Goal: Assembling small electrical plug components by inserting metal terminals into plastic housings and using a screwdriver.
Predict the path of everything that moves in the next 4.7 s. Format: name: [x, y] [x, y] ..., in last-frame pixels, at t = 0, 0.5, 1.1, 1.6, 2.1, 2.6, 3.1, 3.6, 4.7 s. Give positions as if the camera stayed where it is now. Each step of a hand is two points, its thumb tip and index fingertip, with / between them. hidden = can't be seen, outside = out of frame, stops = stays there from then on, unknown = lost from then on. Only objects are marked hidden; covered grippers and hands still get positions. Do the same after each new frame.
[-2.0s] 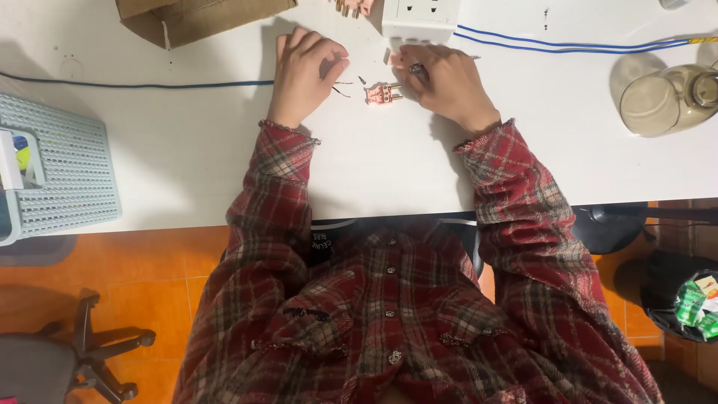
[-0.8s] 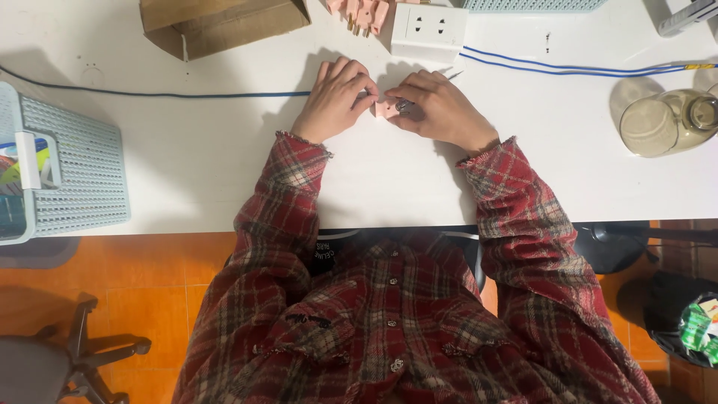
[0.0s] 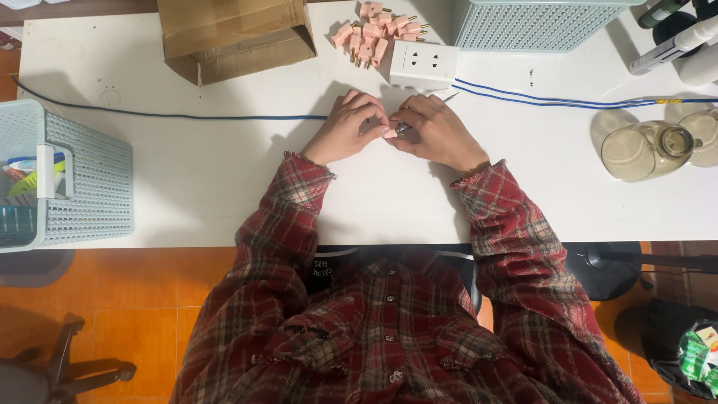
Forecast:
pink plug: [389, 130] [387, 121] [391, 106] [365, 76] [354, 66] [363, 73] [377, 86] [379, 91] [351, 65]
clear-handled screwdriver: [422, 117] [421, 117] [419, 114] [394, 116] [392, 109] [400, 107] [412, 101] [411, 101] [401, 81]
left hand: [386, 129]/[383, 126] [385, 124]/[385, 111] [385, 116]/[396, 100] [363, 88]/[362, 67] [353, 79]/[347, 69] [364, 84]/[361, 74] [382, 98]/[381, 86] [373, 95]/[382, 89] [340, 72]/[349, 73]
right hand: [389, 140]/[393, 119] [388, 134]/[389, 113] [385, 120]/[390, 96] [369, 124]/[372, 110] [378, 114]/[369, 111] [378, 111]/[379, 105] [387, 98]/[389, 95] [386, 97]/[391, 90] [397, 90]/[408, 70]

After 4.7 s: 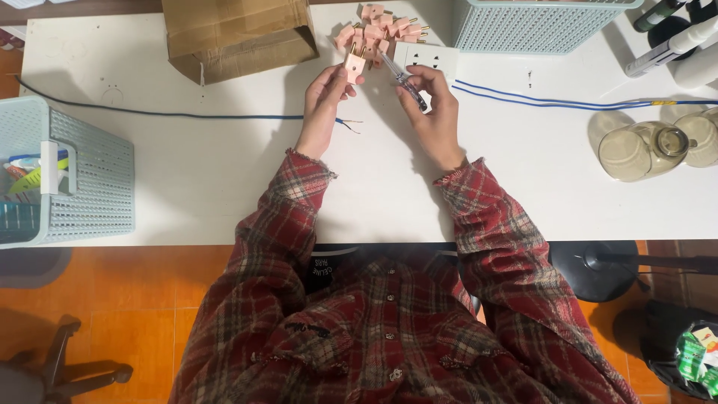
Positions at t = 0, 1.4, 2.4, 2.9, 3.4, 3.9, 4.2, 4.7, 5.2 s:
pink plug: [355, 65] [356, 65] [360, 69] [357, 66] [360, 67] [357, 68] [360, 71] [360, 79] [358, 78]
clear-handled screwdriver: [404, 81] [395, 89] [395, 94] [397, 88] [396, 88] [395, 94] [392, 90] [394, 95] [396, 96]
left hand: [344, 72]/[352, 73] [349, 75]/[352, 71] [348, 74]/[352, 73] [353, 77]/[350, 74] [356, 79]/[352, 79] [357, 80]/[351, 74] [359, 83]/[351, 74] [361, 96]/[353, 85] [358, 92]/[350, 86]
right hand: [400, 90]/[411, 71] [395, 92]/[394, 83] [392, 95]/[393, 86] [399, 91]/[399, 82] [396, 92]/[401, 87] [393, 98]/[398, 91] [391, 95]/[395, 88] [381, 100]/[394, 77] [393, 99]/[399, 92]

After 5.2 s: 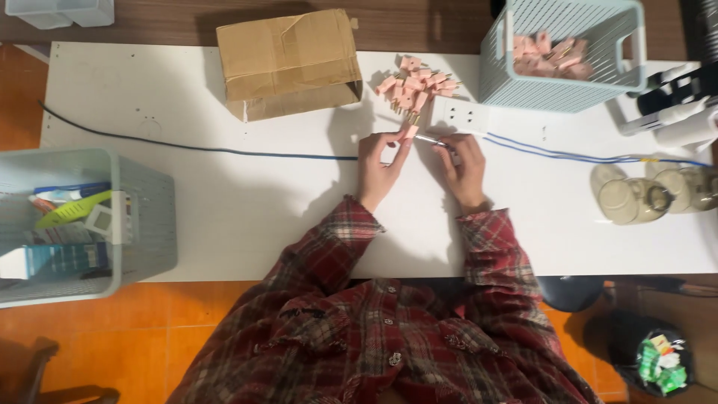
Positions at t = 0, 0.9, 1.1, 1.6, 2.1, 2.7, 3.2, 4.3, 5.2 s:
pink plug: [412, 130] [408, 129] [411, 129] [422, 144] [424, 200] [419, 218] [416, 220] [337, 140] hidden
clear-handled screwdriver: [438, 144] [425, 150] [428, 150] [438, 170] [436, 217] [437, 231] [429, 235] hidden hidden
left hand: [410, 143]/[403, 137] [406, 140]/[401, 132] [405, 139]/[401, 131] [415, 154]/[410, 147] [420, 212]/[416, 207] [415, 229]/[409, 224] [414, 230]/[408, 226] [314, 142]/[292, 118] [284, 138]/[274, 127]
right hand: [435, 146]/[441, 141] [432, 148]/[430, 142] [427, 153]/[435, 142] [431, 171]/[439, 166] [430, 224]/[438, 215] [433, 236]/[438, 231] [436, 236]/[427, 247] [344, 146]/[343, 129] [254, 101]/[268, 101]

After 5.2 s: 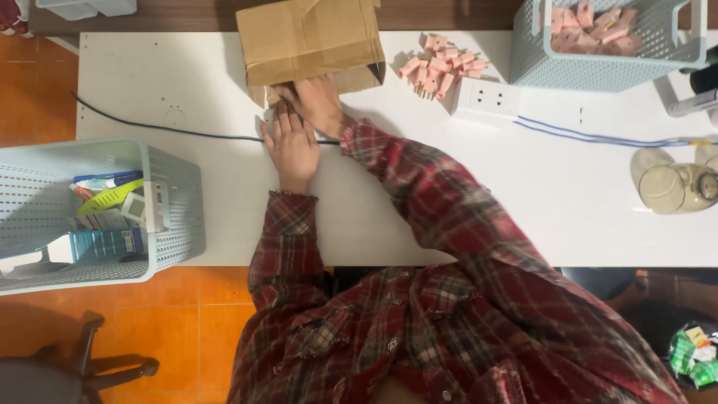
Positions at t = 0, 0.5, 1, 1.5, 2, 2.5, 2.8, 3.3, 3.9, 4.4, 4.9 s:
clear-handled screwdriver: hidden [442, 176] [464, 182] [477, 137] stops
blue cable with stripped end: [219, 137] [246, 143] [265, 144] [271, 142] [275, 144] [277, 146] [277, 146] [267, 145] [285, 145] [291, 146] [293, 145]
left hand: [305, 123]/[295, 111] [391, 157]/[389, 149] [413, 142]/[405, 139] [424, 129]/[414, 139] [441, 145]/[437, 144] [440, 148]/[436, 148] [439, 148]/[434, 148] [437, 146]/[428, 148] [426, 132]/[420, 139] [432, 133]/[425, 141] [434, 131]/[427, 136]
right hand: [274, 85]/[288, 84] [429, 156]/[428, 145] [468, 195]/[468, 160] [469, 143]/[475, 127] [457, 136]/[455, 136] [449, 146]/[447, 149] [451, 144]/[449, 150] [450, 143]/[451, 148] [434, 155]/[440, 139] [445, 144]/[445, 147] [449, 141]/[450, 147]

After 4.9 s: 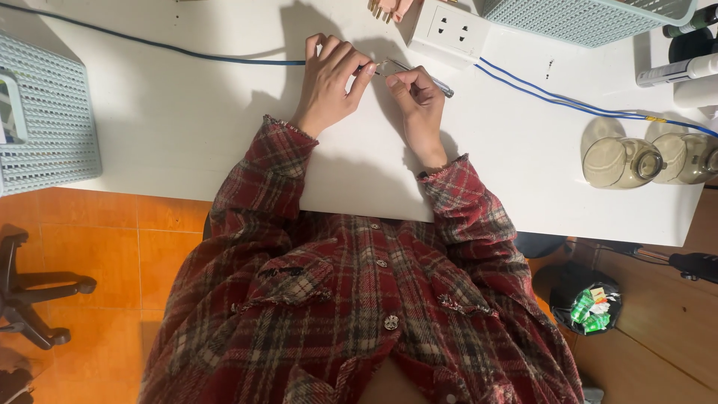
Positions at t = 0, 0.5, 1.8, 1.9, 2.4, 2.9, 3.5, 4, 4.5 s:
clear-handled screwdriver: [425, 79] [425, 79] [425, 79] [425, 79] [425, 79] [425, 80] [445, 73] [464, 56] [447, 72]
blue cable with stripped end: [188, 53] [200, 57] [174, 48] [184, 49] [182, 50] [144, 41] stops
pink plug: hidden hidden hidden hidden hidden hidden [393, 12] [382, 91] [382, 85]
left hand: [372, 63]/[365, 68] [364, 59]/[358, 68] [363, 62]/[361, 71] [370, 70]/[365, 78] [376, 78]/[371, 86] [349, 36]/[348, 28] [390, 23]/[389, 8] [379, 104]/[385, 97] [389, 99]/[386, 79]
right hand: [391, 79]/[392, 87] [390, 85]/[397, 73] [405, 75]/[404, 83] [400, 75]/[400, 66] [392, 81]/[389, 85] [416, 82]/[426, 67] [443, 81]/[446, 76] [458, 54]/[456, 47] [436, 74]/[453, 53]

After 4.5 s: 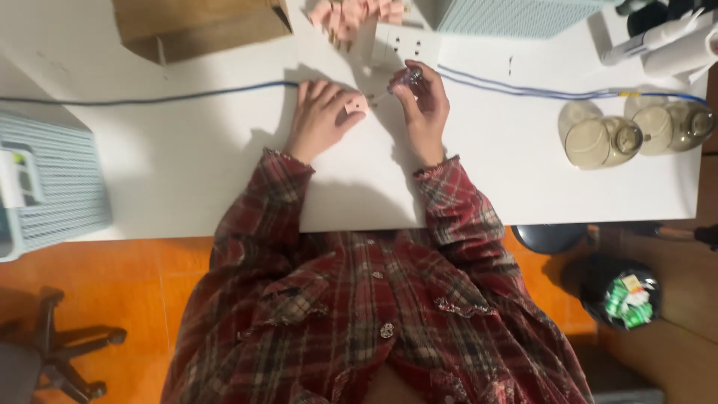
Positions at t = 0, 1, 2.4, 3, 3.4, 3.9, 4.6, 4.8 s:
clear-handled screwdriver: [404, 82] [365, 93] [372, 102] [371, 102] [370, 104] [363, 104] [371, 105] [365, 106]
left hand: [364, 116]/[359, 98] [361, 119]/[352, 106] [360, 127]/[350, 114] stops
right hand: [395, 85]/[407, 64] [361, 99]/[365, 76] [368, 106]/[364, 83] [368, 107]/[366, 84] [369, 107]/[364, 85] [362, 112]/[357, 91] [366, 109]/[360, 83] [361, 111]/[357, 89]

